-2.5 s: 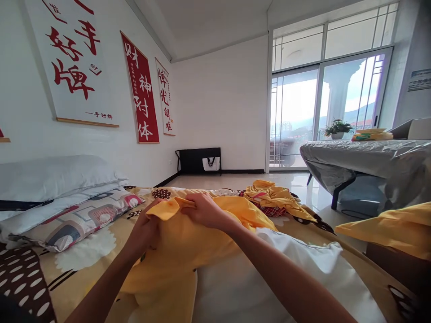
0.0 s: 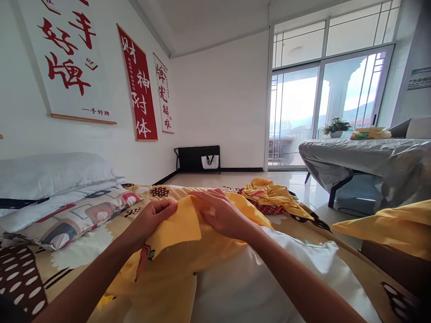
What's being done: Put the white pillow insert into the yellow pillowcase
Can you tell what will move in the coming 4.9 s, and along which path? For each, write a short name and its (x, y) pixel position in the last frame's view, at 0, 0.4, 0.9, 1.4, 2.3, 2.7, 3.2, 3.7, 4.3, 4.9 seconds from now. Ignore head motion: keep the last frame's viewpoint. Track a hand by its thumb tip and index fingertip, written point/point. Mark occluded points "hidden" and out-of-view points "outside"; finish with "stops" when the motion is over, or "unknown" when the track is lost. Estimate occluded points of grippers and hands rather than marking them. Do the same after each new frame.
yellow pillowcase with rabbit print: (182, 251) (182, 250) (182, 251) (182, 250) (186, 253) (184, 252) (180, 242) (182, 241) (178, 243) (173, 243)
left hand: (180, 208)/(177, 214) (178, 223)/(187, 220) (180, 216)/(175, 217) (172, 213)/(166, 219) (183, 225)/(184, 221) (180, 225)/(179, 222) (165, 205)/(160, 204) (171, 199)/(160, 193) (157, 202)/(161, 195) (166, 206)/(161, 198)
right hand: (201, 209)/(188, 196) (184, 204)/(192, 215) (185, 229)/(191, 232) (185, 229)/(190, 229) (184, 218)/(188, 218) (189, 223)/(178, 224) (197, 197)/(203, 206) (178, 200)/(184, 199) (171, 192)/(170, 195) (170, 198)/(172, 198)

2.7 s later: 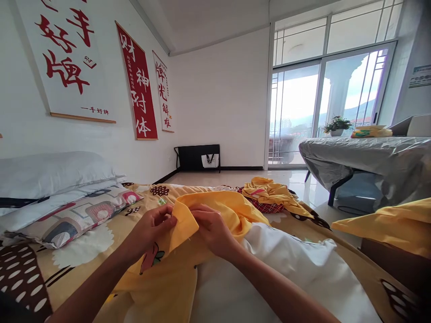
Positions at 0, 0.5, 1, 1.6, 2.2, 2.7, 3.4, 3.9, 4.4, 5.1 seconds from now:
yellow pillowcase with rabbit print: (185, 251) (181, 241) (182, 240) (179, 242) (174, 242) (173, 243) (177, 244) (174, 233) (165, 210) (177, 204)
left hand: (181, 224)/(179, 221) (165, 204)/(160, 203) (171, 198)/(161, 192) (157, 201)/(161, 194) (167, 205)/(162, 197) (164, 200)/(165, 195) (184, 204)/(179, 202) (156, 191)/(158, 192) unknown
right hand: (189, 222)/(179, 223) (198, 196)/(204, 205) (178, 199)/(185, 198) (171, 191)/(171, 194) (170, 197)/(172, 197) (180, 200)/(191, 199) (198, 194)/(204, 204) (227, 214)/(229, 214) (251, 212)/(258, 211) (253, 193)/(255, 195)

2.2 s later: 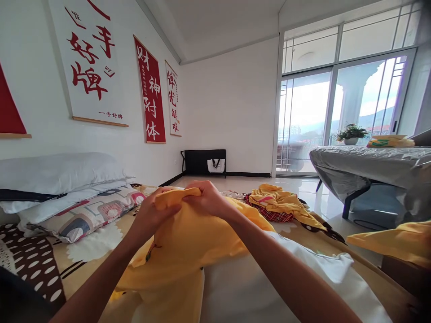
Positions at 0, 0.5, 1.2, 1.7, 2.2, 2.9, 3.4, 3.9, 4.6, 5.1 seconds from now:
yellow pillowcase with rabbit print: (187, 242) (187, 243) (190, 245) (186, 234) (177, 211) (186, 207) (187, 224) (175, 244) (187, 253) (188, 249)
white pillow insert: (286, 284) (286, 284) (286, 284) (286, 284) (286, 284) (286, 284) (252, 209) (262, 245) (273, 214) (280, 229)
left hand: (181, 206)/(175, 198) (179, 202)/(179, 197) (197, 206)/(191, 204) (169, 193)/(171, 193) unknown
right hand: (184, 198)/(185, 199) (193, 202)/(203, 201) (209, 198)/(214, 208) (236, 219)/(238, 219) (260, 220)/(267, 219) (262, 200)/(264, 203) (245, 255)/(238, 235) (305, 302)/(275, 267) (232, 200)/(231, 202) (248, 222)/(235, 223)

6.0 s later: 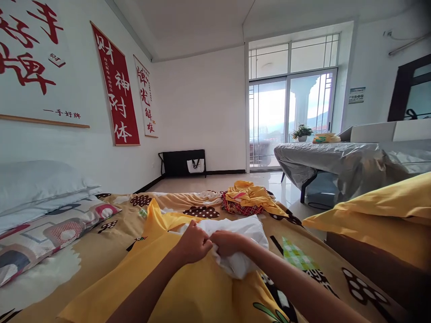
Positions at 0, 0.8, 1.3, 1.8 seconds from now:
yellow pillowcase with rabbit print: (181, 278) (150, 255) (161, 233) (166, 233)
white pillow insert: (232, 244) (234, 260) (235, 253) (235, 259)
left hand: (208, 242)/(200, 248) (199, 260)/(200, 265) (194, 220)/(196, 216) (216, 228)/(217, 229)
right hand: (221, 251)/(216, 252) (214, 236)/(214, 223) (205, 262)/(199, 249) (215, 245)/(210, 241)

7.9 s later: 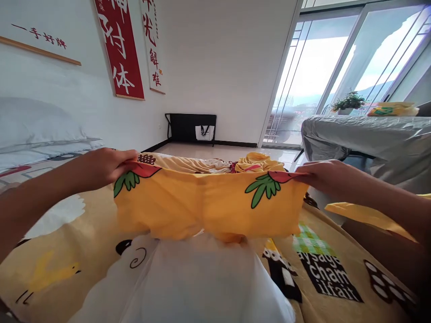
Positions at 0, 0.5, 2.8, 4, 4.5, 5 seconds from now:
yellow pillowcase with rabbit print: (205, 205) (202, 215) (211, 182) stops
white pillow insert: (205, 285) (205, 285) (210, 226) (209, 232) (208, 236) (216, 239)
left hand: (140, 160)/(130, 165) (169, 190)/(169, 194) (211, 206)/(208, 215) (209, 188)/(201, 199) (212, 192)/(209, 201) (217, 195)/(211, 206)
right hand: (284, 172)/(288, 178) (242, 190)/(244, 194) (222, 203)/(218, 211) (223, 212)/(222, 198) unknown

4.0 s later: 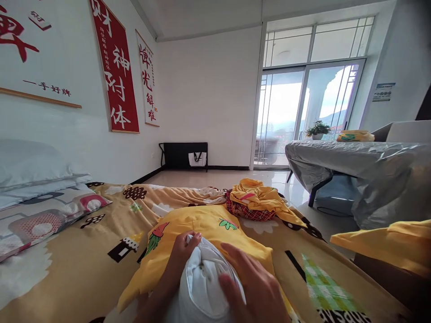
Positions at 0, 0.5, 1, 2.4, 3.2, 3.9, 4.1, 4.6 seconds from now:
yellow pillowcase with rabbit print: (202, 229) (202, 229) (202, 229) (194, 228) (184, 219) (202, 228) (204, 230) (211, 222)
white pillow insert: (207, 285) (207, 291) (216, 295) (209, 287) (245, 247) (202, 304) (205, 318) (229, 291)
left hand: (202, 232)/(194, 246) (205, 237)/(203, 248) (211, 241)/(206, 255) (163, 249)/(173, 239) (179, 241)/(185, 239) (189, 237)/(181, 245) (197, 249)/(192, 259) (214, 258)/(211, 252)

